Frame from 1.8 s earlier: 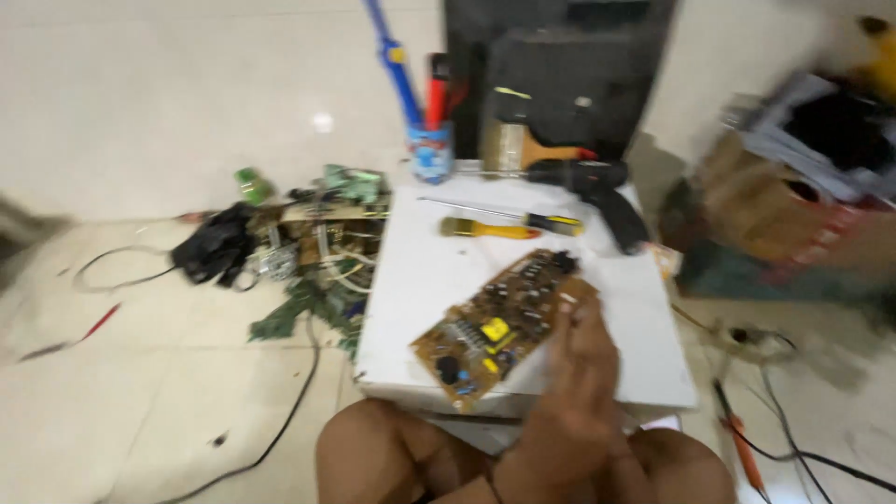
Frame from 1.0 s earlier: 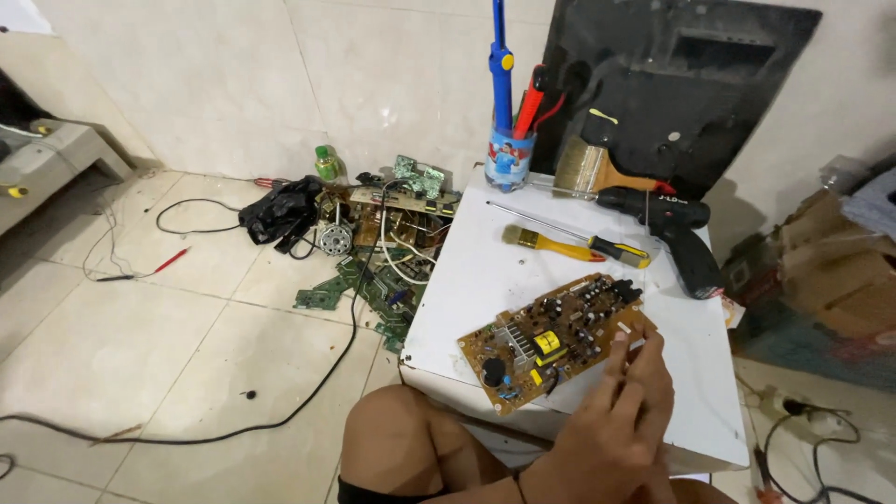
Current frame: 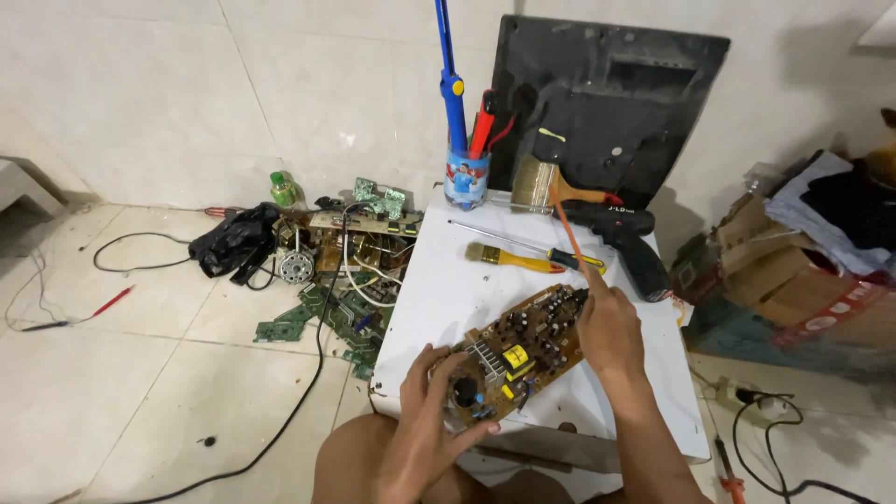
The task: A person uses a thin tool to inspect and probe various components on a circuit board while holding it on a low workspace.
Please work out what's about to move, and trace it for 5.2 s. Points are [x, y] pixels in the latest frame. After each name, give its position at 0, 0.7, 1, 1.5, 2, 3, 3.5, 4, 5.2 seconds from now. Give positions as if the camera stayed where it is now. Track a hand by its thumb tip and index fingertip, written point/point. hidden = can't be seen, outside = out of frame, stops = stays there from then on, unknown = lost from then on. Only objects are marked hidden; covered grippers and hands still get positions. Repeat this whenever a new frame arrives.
brown circuit board: [519, 354] [529, 352] [529, 351] [534, 355] [534, 351] [533, 350] [537, 344] [536, 351] [533, 353]
orange hacksaw blade: [574, 246] [567, 297] [532, 352] [531, 376] [529, 372] [525, 368] [527, 364] [528, 361] [539, 397]
left hand: [501, 431]/[466, 356] [504, 421]/[473, 342] [515, 422]/[473, 336] [505, 383]/[478, 333] stops
right hand: [593, 301]/[591, 270] [602, 382]/[594, 355] [594, 463]/[579, 412] [587, 496]/[575, 438] [586, 496]/[573, 435] [583, 483]/[568, 439] unknown

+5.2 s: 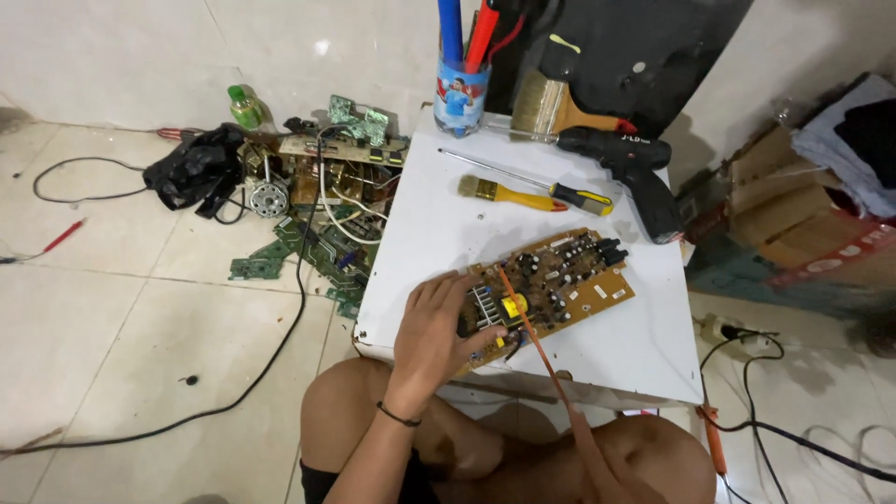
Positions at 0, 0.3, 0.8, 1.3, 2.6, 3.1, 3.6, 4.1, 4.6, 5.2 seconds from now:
brown circuit board: [533, 297] [532, 299] [533, 300] [537, 300] [543, 303] [541, 313] [540, 303] [542, 311] [547, 306] [544, 296]
orange hacksaw blade: [536, 340] [502, 270] [537, 340] [514, 281] [512, 272] [533, 325] [532, 322] [514, 273] [521, 280] [522, 295]
left hand: [507, 332]/[476, 276] [506, 334]/[476, 278] [508, 334]/[479, 280] [507, 337]/[483, 281] [508, 334]/[488, 276] [507, 335]/[489, 279] [509, 339]/[490, 286] [511, 347]/[498, 287] [516, 343]/[498, 286] [510, 334]/[491, 275]
right hand: [592, 458]/[578, 420] [553, 393]/[537, 330] [584, 475]/[565, 409] [546, 396]/[530, 328] [542, 393]/[539, 332] [567, 434]/[570, 406] [568, 431]/[560, 380] [546, 392]/[540, 325] [555, 401]/[548, 339] [560, 425]/[552, 363]

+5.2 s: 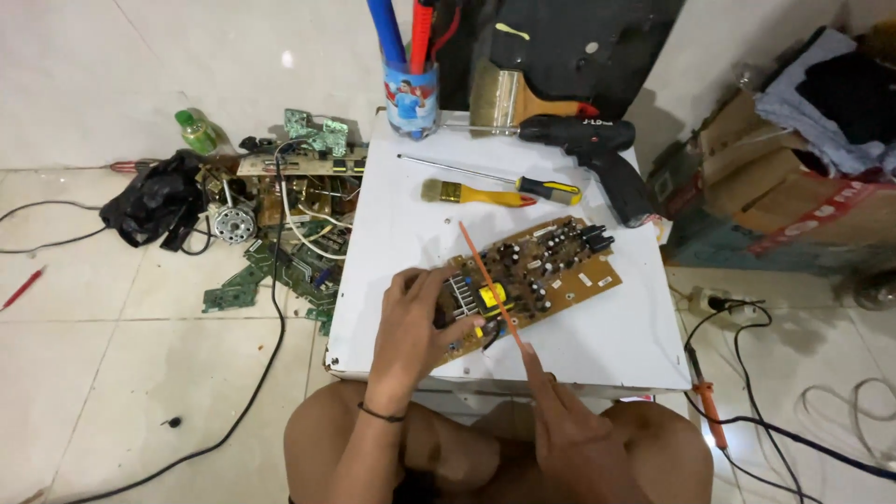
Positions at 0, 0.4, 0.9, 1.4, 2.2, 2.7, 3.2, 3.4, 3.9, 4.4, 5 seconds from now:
orange hacksaw blade: [493, 287] [477, 261] [483, 270] [490, 282] [475, 254] [476, 256] [480, 253] [484, 226] [534, 214] [532, 220] [525, 219]
left hand: [483, 329]/[456, 271] [483, 326]/[453, 269] [482, 327]/[453, 271] [482, 327]/[451, 269] [481, 323]/[452, 269] [482, 325]/[456, 272] [482, 323]/[457, 267] [481, 321]/[455, 265] [486, 342]/[485, 296] [495, 340]/[491, 326] [500, 310]/[492, 302]
right hand: [545, 413]/[530, 353] [521, 377]/[509, 315] [534, 392]/[519, 326] [545, 401]/[526, 340] [527, 370]/[510, 305] [517, 337]/[496, 292] [520, 348]/[508, 299] [530, 342]/[526, 290] [564, 313]/[557, 270] [565, 315]/[554, 275] [561, 313]/[550, 273]

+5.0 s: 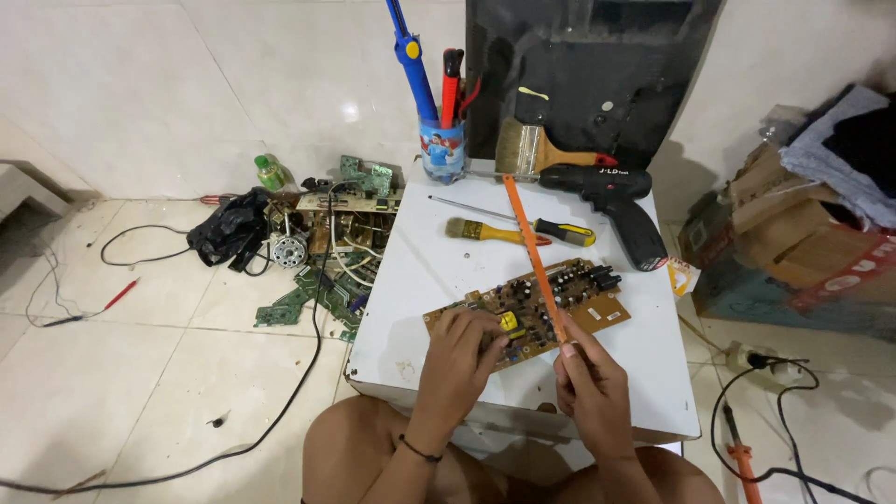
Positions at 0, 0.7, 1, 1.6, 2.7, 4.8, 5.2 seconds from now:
orange hacksaw blade: [536, 262] [534, 262] [537, 260] [523, 312] [492, 276] hidden hidden
left hand: [506, 342]/[499, 334] [499, 325]/[497, 323] [503, 344]/[500, 343] [499, 342]/[474, 288] [499, 345]/[474, 296] stops
right hand: [566, 351]/[559, 313] [564, 351]/[559, 313] [569, 350]/[563, 311] [568, 407]/[555, 358] [533, 379]/[521, 319] unknown

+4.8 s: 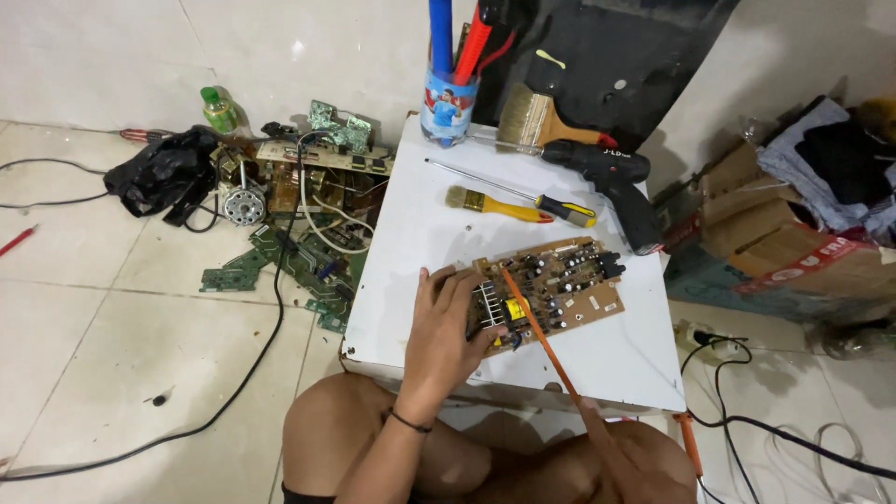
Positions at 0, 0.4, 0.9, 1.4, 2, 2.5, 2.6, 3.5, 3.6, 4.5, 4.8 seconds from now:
orange hacksaw blade: hidden hidden hidden [552, 357] [532, 245] [511, 294] [513, 299] [525, 286] [539, 297] [580, 247] [585, 250]

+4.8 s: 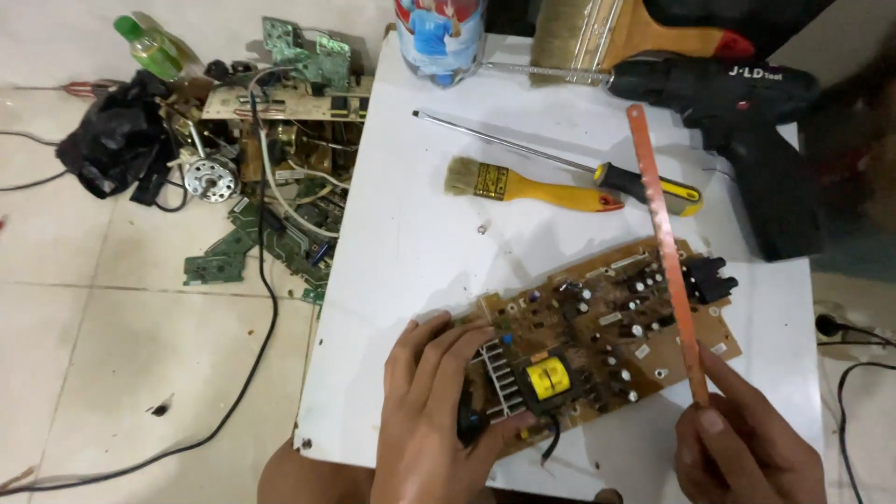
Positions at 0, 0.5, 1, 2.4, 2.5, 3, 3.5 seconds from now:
brown circuit board: [581, 351] [583, 335] [565, 343] [563, 380] [557, 386] [548, 383] [549, 381]
orange hacksaw blade: [669, 256] [643, 230] [614, 272] [551, 371] [553, 377] [553, 388] [512, 308]
left hand: [534, 429]/[491, 338] [534, 409]/[488, 322] [503, 401]/[478, 329] [513, 417]/[473, 336] [512, 418]/[471, 336] [503, 419]/[464, 341] [502, 419]/[464, 337]
right hand: [712, 429]/[695, 364] [687, 409]/[685, 343] [659, 417]/[643, 353] outside/[613, 485] outside/[614, 477] outside/[605, 495] [570, 459]/[550, 392]

